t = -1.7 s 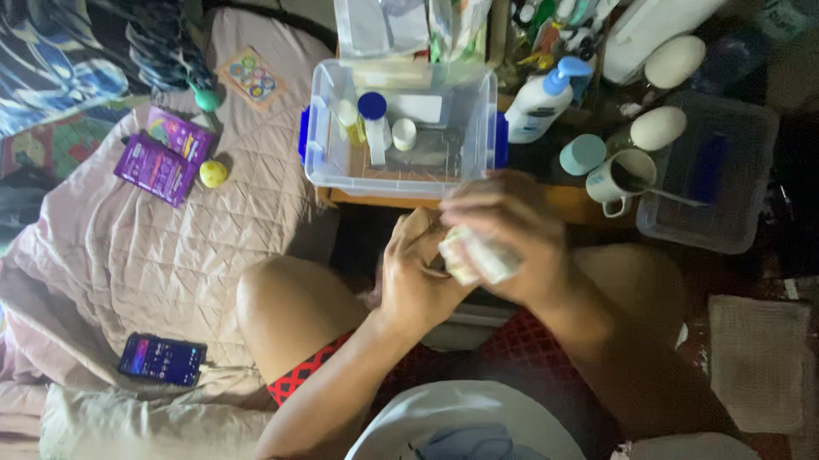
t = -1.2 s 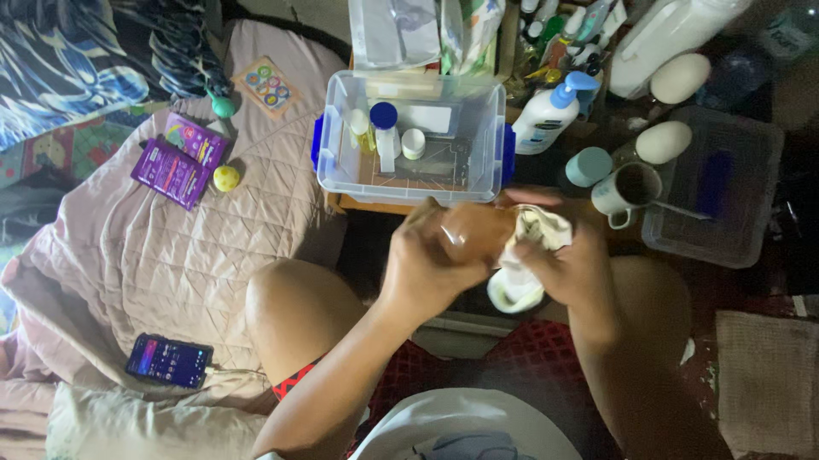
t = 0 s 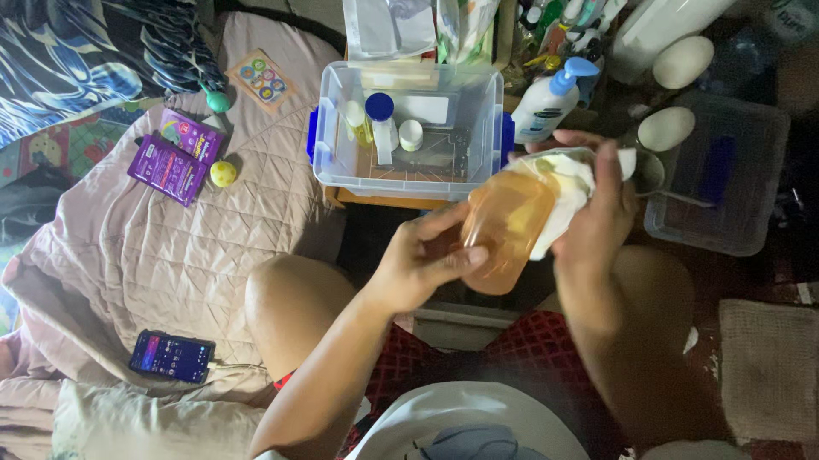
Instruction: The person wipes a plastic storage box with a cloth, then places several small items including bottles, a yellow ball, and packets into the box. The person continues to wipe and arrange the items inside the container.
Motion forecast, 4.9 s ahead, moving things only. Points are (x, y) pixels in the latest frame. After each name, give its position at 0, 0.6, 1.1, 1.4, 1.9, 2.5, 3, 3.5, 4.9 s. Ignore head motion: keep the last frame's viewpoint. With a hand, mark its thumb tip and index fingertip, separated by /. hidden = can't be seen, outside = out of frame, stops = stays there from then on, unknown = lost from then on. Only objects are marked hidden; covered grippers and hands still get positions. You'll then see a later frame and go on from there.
white and yellow cloth: (569, 189) (467, 255) (509, 235) (460, 283) (553, 226) (517, 161) (518, 145) (519, 144) (343, 180)
translucent orange case: (507, 230) (448, 189) (457, 223) (421, 196) (446, 156) (447, 127) (457, 163) (454, 174) hidden
left hand: (480, 257)/(483, 204) (434, 204)/(465, 191) (410, 193)/(472, 191) (378, 181)/(452, 170) (445, 163)/(431, 131) (473, 132)/(425, 117) (471, 150)/(455, 141) (463, 156)/(457, 152) (227, 189)/(214, 175)
right hand: (598, 152)/(556, 145) (449, 260)/(464, 224) (496, 215)/(509, 183) (450, 283)/(448, 264) (513, 183)/(532, 167) (479, 142)/(487, 96) (486, 125)/(490, 96) (486, 129)/(491, 102) (332, 176)/(324, 125)

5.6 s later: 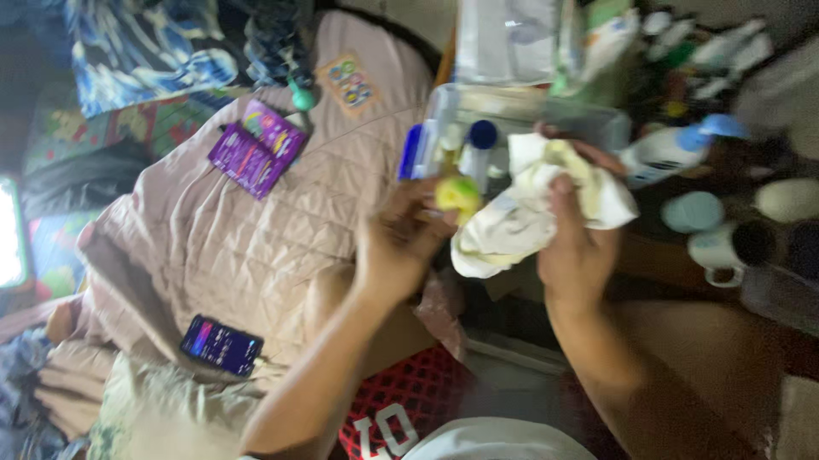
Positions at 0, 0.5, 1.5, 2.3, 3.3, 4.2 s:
white and yellow cloth: (537, 204) (621, 276) (642, 271) (697, 263) (647, 285) (673, 267)
yellow ball: (457, 195) (502, 212) (591, 244) (605, 255) (584, 240) (597, 249)
left hand: (453, 218)/(446, 184) (593, 265)/(593, 217) (598, 266)/(599, 220) (621, 295)/(616, 225) (589, 262)/(598, 230) (572, 235)/(600, 237)
right hand: (558, 183)/(568, 147) (591, 259)/(601, 239) (639, 246)/(635, 216) (705, 231)/(692, 204) (622, 257)/(630, 226) (664, 228)/(649, 207)

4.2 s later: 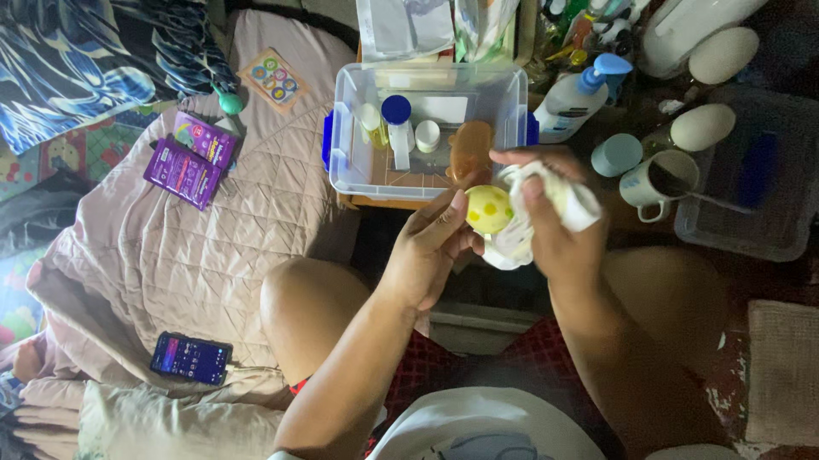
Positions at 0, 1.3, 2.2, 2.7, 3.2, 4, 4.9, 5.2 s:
white and yellow cloth: (537, 211) (540, 162) (466, 179) (293, 210) (307, 195) (381, 181) (494, 238) (531, 224)
yellow ball: (488, 208) hidden (480, 124) stops
teal bulb aspirator: (229, 102) (229, 102) (229, 102) (229, 102) (215, 104) (356, 175) (465, 202) (502, 208)
left hand: (453, 197)/(487, 196) (463, 146)/(464, 140) (384, 127)/(383, 107) (234, 178)/(222, 168) (227, 106)/(196, 107) (347, 194)/(329, 171) (468, 227)/(461, 180) (480, 223)/(485, 182)
right hand: (521, 176)/(509, 158) (517, 125)/(529, 109) (433, 160)/(440, 142) (269, 191)/(267, 167) (299, 192)/(292, 159) (388, 144)/(383, 111) (503, 201)/(490, 165) (553, 184)/(529, 141)

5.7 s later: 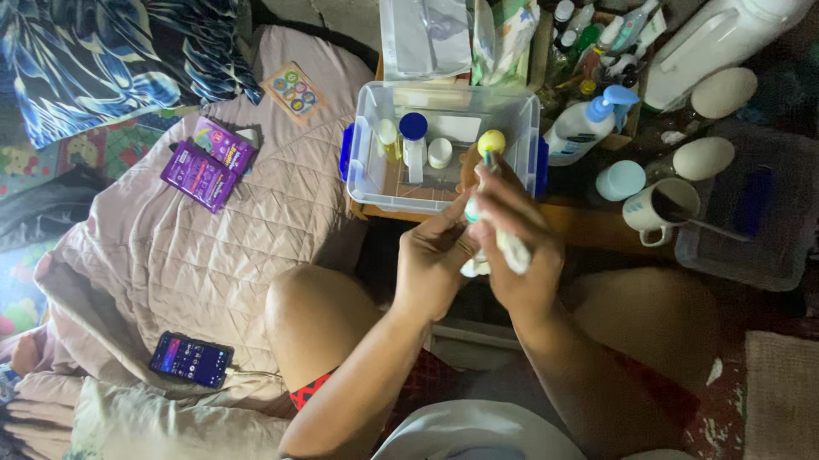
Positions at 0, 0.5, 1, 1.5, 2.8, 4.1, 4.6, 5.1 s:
white and yellow cloth: (499, 243) (496, 228) (495, 220) (498, 236) (554, 199) (293, 222) (289, 218) (354, 212)
teal bulb aspirator: (475, 208) (470, 220) (469, 223) (460, 237) (493, 175) (498, 188) stops
purple packet: (225, 143) (225, 143) (225, 143) (225, 143) (225, 143) (225, 143) (220, 141) (301, 168)
left hand: (485, 230)/(480, 193) (479, 237)/(481, 203) (474, 233)/(478, 202) (477, 251)/(484, 236) (500, 181)/(484, 172) (258, 182)/(224, 162) (221, 160)/(210, 146) (229, 191)/(243, 189)
right hand: (474, 223)/(478, 198) (492, 203)/(502, 155) (483, 210)/(485, 173) (490, 202)/(483, 186) (546, 162)/(553, 156) (276, 231)/(276, 185) (275, 222)/(273, 186) (339, 199)/(351, 170)

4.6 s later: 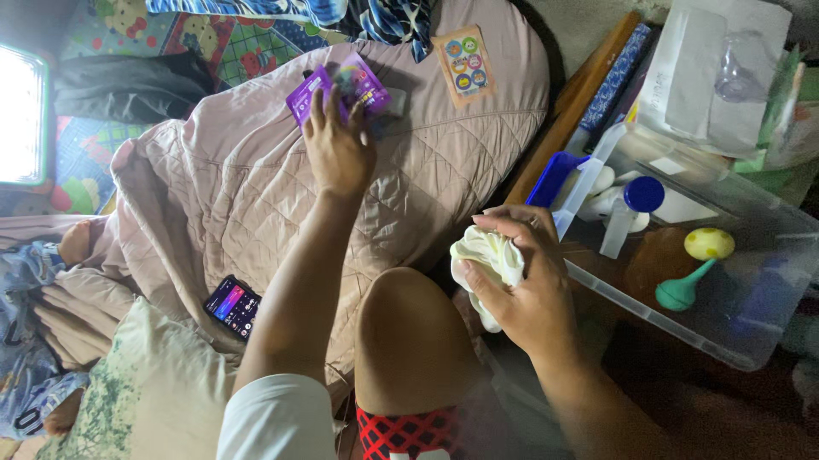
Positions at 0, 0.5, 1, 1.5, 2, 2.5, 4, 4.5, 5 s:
white and yellow cloth: (486, 268) (614, 325) (703, 448) (796, 424) outside outside (750, 454) outside (764, 437)
purple packet: (358, 87) (487, 190) (750, 353) (685, 403) (691, 401) (744, 329) (655, 328) (668, 372) (646, 216)
left hand: (364, 118)/(358, 97) (423, 206)/(432, 203) (650, 401)/(682, 378) (696, 434)/(720, 388) (716, 379)/(736, 349) outside/(777, 388) (732, 418)/(735, 359) outside/(768, 395) (692, 271)/(696, 232)
right hand: (461, 262)/(482, 221) (602, 301)/(637, 273) (673, 414)/(702, 383) outside outside/(795, 424) outside (731, 436)/(799, 415) (785, 384)/outside (777, 420)/outside

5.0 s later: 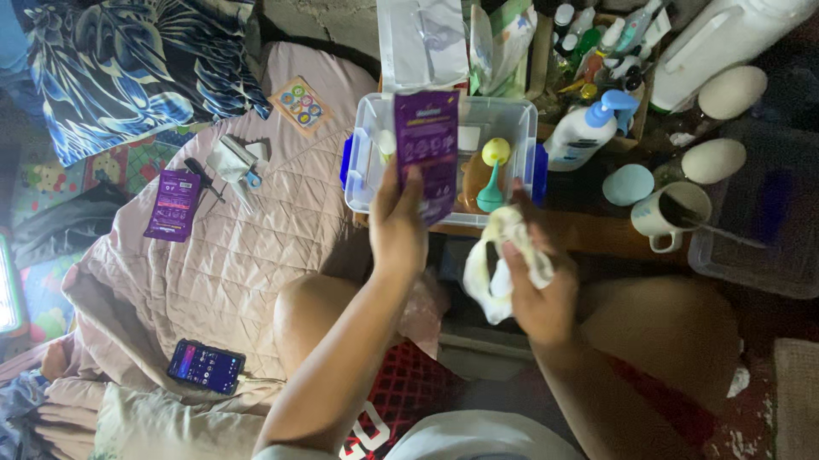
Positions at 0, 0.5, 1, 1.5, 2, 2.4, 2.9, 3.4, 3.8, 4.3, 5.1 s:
white and yellow cloth: (504, 261) (524, 244) (362, 277) (301, 256) (296, 263) (354, 246) (421, 232) (503, 263) (513, 295) (493, 264) (456, 322)
purple packet: (426, 153) (477, 186) stops
purple packet: (173, 204) (173, 204) (173, 204) (173, 204) (260, 221) (351, 238) (434, 283) (440, 248) (480, 269) (469, 268) (481, 220)
left hand: (414, 171)/(416, 146) (463, 152)/(435, 106) (327, 180)/(302, 151) (235, 205)/(203, 199) (173, 222)/(179, 217) (332, 256)/(335, 235) (403, 276)/(433, 236) (398, 242)/(416, 221) (459, 246)/(436, 212) (435, 272)/(479, 246) (417, 266)/(469, 245)
right hand: (507, 245)/(515, 205) (531, 223)/(541, 179) (352, 257)/(344, 232) (290, 243)/(284, 228) (287, 249)/(274, 222) (340, 239)/(336, 190) (416, 236)/(410, 188) (509, 225)/(509, 203) (488, 286)/(501, 246) (466, 226)/(470, 180) (449, 292)/(439, 246)

